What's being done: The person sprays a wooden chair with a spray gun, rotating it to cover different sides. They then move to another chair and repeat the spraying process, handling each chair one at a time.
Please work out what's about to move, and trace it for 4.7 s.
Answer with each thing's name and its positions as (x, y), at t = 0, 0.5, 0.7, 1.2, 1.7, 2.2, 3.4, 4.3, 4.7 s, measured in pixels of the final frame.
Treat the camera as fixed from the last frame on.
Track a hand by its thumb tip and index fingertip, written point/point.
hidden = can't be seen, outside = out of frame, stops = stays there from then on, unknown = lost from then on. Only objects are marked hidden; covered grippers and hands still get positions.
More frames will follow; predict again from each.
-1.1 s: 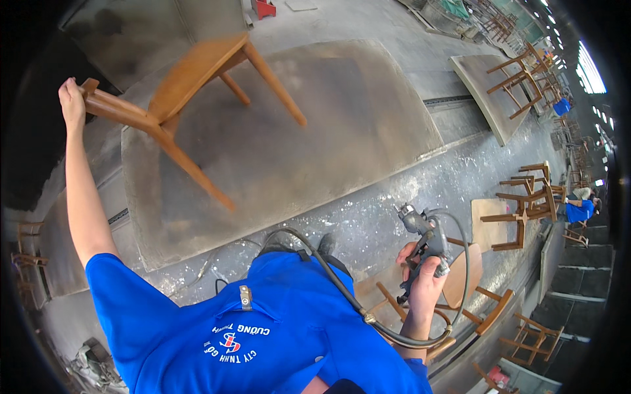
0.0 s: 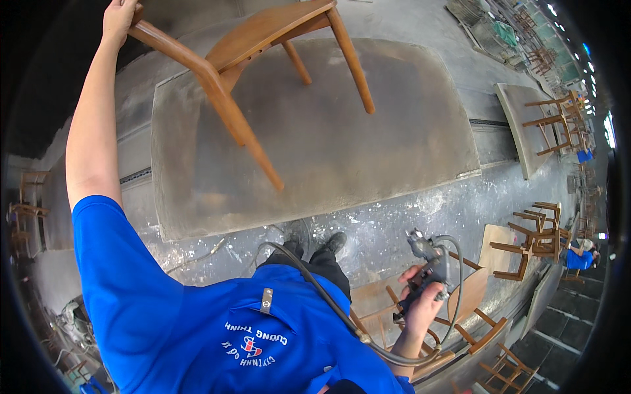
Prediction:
varnished wooden chair: (237, 54) (269, 69) (288, 80) (361, 127) (427, 155) (427, 155) (331, 84) (313, 88) (313, 88)
metal spray gun: (431, 266) (433, 288) (430, 299) (424, 305) (447, 322) (476, 322) (468, 312) (485, 331) (463, 305)
gray air hose: (330, 298) (331, 309) (343, 316) (379, 331) (394, 337) (408, 338) (400, 337) (403, 340) (405, 349)
right hand: (443, 289)/(423, 266) (460, 306)/(432, 273) (446, 306)/(424, 301) (426, 312)/(416, 308) (458, 333)/(437, 327) (486, 344)/(469, 317) (479, 324)/(467, 301) (490, 348)/(474, 326) (472, 307)/(457, 305)

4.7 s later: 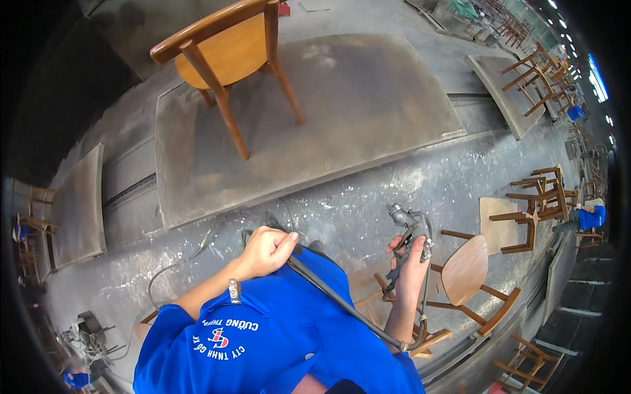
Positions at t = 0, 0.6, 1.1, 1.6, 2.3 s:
metal spray gun: (412, 234) (385, 237) (370, 255) (268, 287) (232, 282)
gray air hose: (330, 293) (324, 300) (298, 318) (208, 325) (193, 321)
left hand: (295, 236)/(279, 252) (289, 249)/(277, 265) (259, 266)/(244, 282) (184, 269)/(178, 282) (168, 264)/(164, 277)
right hand: (424, 234)/(404, 237) (392, 238)/(378, 247) (375, 255)/(360, 264) (266, 294)/(265, 292) (227, 286)/(228, 286)

